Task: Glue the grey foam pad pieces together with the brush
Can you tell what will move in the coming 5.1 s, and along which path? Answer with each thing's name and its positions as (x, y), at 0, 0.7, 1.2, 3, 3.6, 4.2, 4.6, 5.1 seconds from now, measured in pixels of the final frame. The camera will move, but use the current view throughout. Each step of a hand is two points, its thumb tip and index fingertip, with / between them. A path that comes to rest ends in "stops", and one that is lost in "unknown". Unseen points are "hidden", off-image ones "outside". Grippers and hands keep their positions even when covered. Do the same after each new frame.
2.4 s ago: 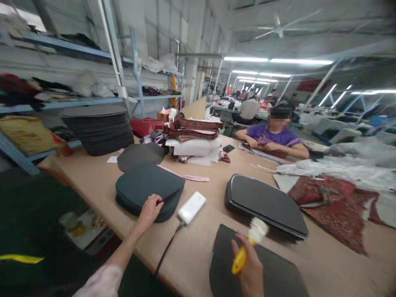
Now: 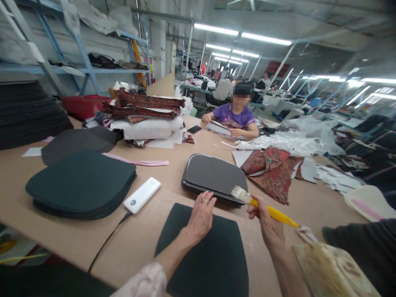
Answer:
yellow-handled glue brush: (263, 207) (198, 166) (200, 157) (254, 160) (260, 178) (254, 191) (204, 175) (247, 189)
left hand: (210, 212)/(219, 200) (210, 192)/(215, 184) (208, 193)/(214, 184) (208, 187)/(215, 180) (206, 187)/(216, 181) (197, 168)/(204, 164) (189, 171)/(196, 162) (189, 170)/(198, 162)
right hand: (260, 198)/(251, 195) (193, 167)/(193, 169) (195, 155)/(195, 158) (251, 158)/(249, 161) (258, 175)/(255, 179) (246, 184)/(244, 188) (199, 172)/(198, 176) (242, 185)/(241, 190)

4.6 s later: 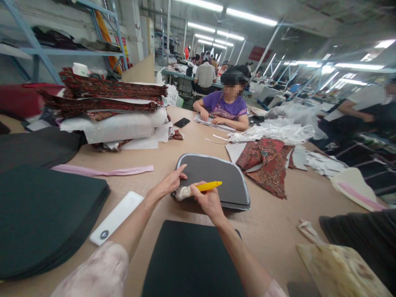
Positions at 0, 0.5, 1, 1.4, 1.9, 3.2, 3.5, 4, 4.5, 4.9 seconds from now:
yellow-handled glue brush: (199, 189) (251, 199) (288, 197) (194, 178) (209, 143) (265, 165) (289, 191) (316, 239) outside outside
grey foam pad: (212, 179) (212, 179) (212, 179) (212, 179) (212, 179) (212, 179) (214, 171) (246, 211) (252, 248) (220, 275)
left hand: (178, 180)/(187, 167) (178, 180)/(188, 167) (204, 199)/(211, 191) (212, 198)/(216, 194) (209, 197)/(214, 194) (195, 192)/(204, 189) (197, 185)/(202, 184) (201, 220)/(203, 213) (154, 296)/(151, 230) outside/(154, 241)
right hand: (192, 186)/(191, 190) (245, 194)/(244, 199) (278, 189)/(274, 192) (190, 178)/(190, 181) (202, 142)/(203, 144) (263, 162)/(260, 166) (278, 188)/(273, 181) (290, 233)/(290, 220) outside/(327, 296) outside/(293, 296)

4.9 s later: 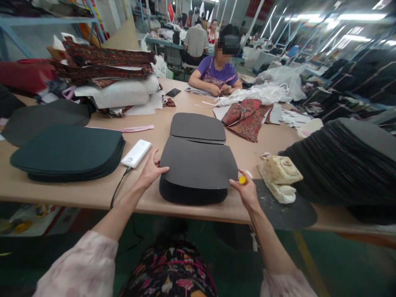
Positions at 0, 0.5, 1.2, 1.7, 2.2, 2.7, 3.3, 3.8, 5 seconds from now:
yellow-handled glue brush: (244, 177) (238, 186) (234, 185) stops
grey foam pad: (199, 163) (196, 175) (194, 177) stops
left hand: (171, 167)/(159, 149) (169, 180)/(158, 162) (168, 184)/(158, 164) (169, 184)/(159, 164) (168, 184)/(161, 163) (169, 183)/(161, 162) (168, 186)/(160, 164) (168, 187)/(161, 164) (164, 188)/(177, 180)
right hand: (231, 180)/(238, 170) (227, 188)/(233, 177) (224, 189)/(230, 177) (225, 190)/(229, 177) (225, 191)/(227, 176) (226, 190)/(228, 176) (224, 192)/(227, 177) (224, 192)/(227, 178) (224, 187)/(226, 180)

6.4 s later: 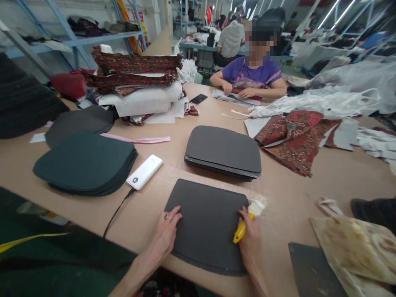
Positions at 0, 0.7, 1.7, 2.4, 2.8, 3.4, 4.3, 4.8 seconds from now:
yellow-handled glue brush: (247, 222) (198, 194) (195, 194) (195, 194) (194, 194) (257, 209) (240, 219) (242, 222)
left hand: (172, 229)/(182, 218) (173, 228)/(182, 219) (174, 179)/(179, 167) (175, 179)/(180, 167) (179, 178)/(181, 168) (182, 180)/(181, 168) (187, 210)/(182, 193) (109, 191)/(104, 176)
right hand: (242, 222)/(239, 212) (191, 197)/(188, 192) (189, 198)/(187, 192) (189, 198)/(187, 193) (188, 196)/(186, 192) (244, 208)/(247, 202) (232, 219)/(232, 212) (228, 225)/(232, 216)

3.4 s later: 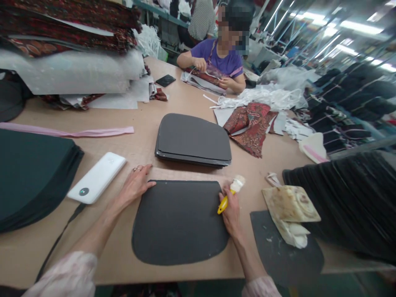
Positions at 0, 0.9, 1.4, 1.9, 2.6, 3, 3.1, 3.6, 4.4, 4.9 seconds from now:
yellow-handled glue brush: (230, 196) (216, 208) (218, 211) (180, 219) (47, 182) (215, 204) (226, 210) (236, 218) (209, 138) (171, 127)
dark green foam pad: (26, 172) (26, 172) (26, 172) outside outside (157, 199) (173, 204) (182, 207) (185, 199) (185, 199)
left hand: (154, 180)/(151, 167) (163, 215)/(156, 197) (25, 227)/(5, 206) outside outside (107, 257)/(118, 252) (136, 255)/(146, 252) (153, 260)/(158, 257) (196, 166)/(198, 152) (194, 163)/(194, 151)
right hand: (219, 197)/(220, 190) (210, 210)/(208, 203) (207, 218)/(208, 206) (158, 229)/(170, 209) (23, 196)/(28, 179) (199, 214)/(201, 201) (215, 217)/(215, 206) (229, 222)/(226, 214) (199, 137)/(196, 134) (163, 126)/(164, 129)

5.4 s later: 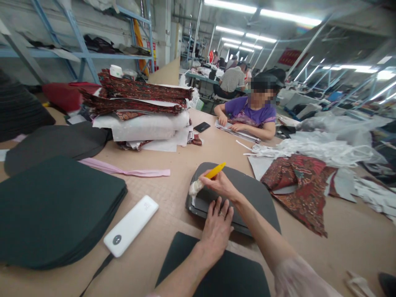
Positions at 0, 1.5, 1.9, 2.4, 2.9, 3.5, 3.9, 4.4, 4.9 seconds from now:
yellow-handled glue brush: (207, 178) (251, 159) (241, 167) (247, 157) (248, 157) (293, 184) (290, 187) (314, 230) (333, 281)
left hand: (233, 227)/(234, 208) (228, 222)/(232, 207) (232, 226)/(236, 207) (233, 224)/(237, 208) (231, 224)/(236, 208) (228, 221)/(236, 207) (229, 219)/(237, 207) (230, 219)/(237, 207) (220, 190)/(220, 184)
right hand: (201, 177)/(202, 180) (246, 156)/(241, 155) (239, 167)/(235, 162) (241, 155)/(237, 156) (242, 157)/(239, 158) (284, 177)/(279, 181) (284, 181)/(277, 183) (309, 222)/(295, 221) (310, 262)/(296, 247)

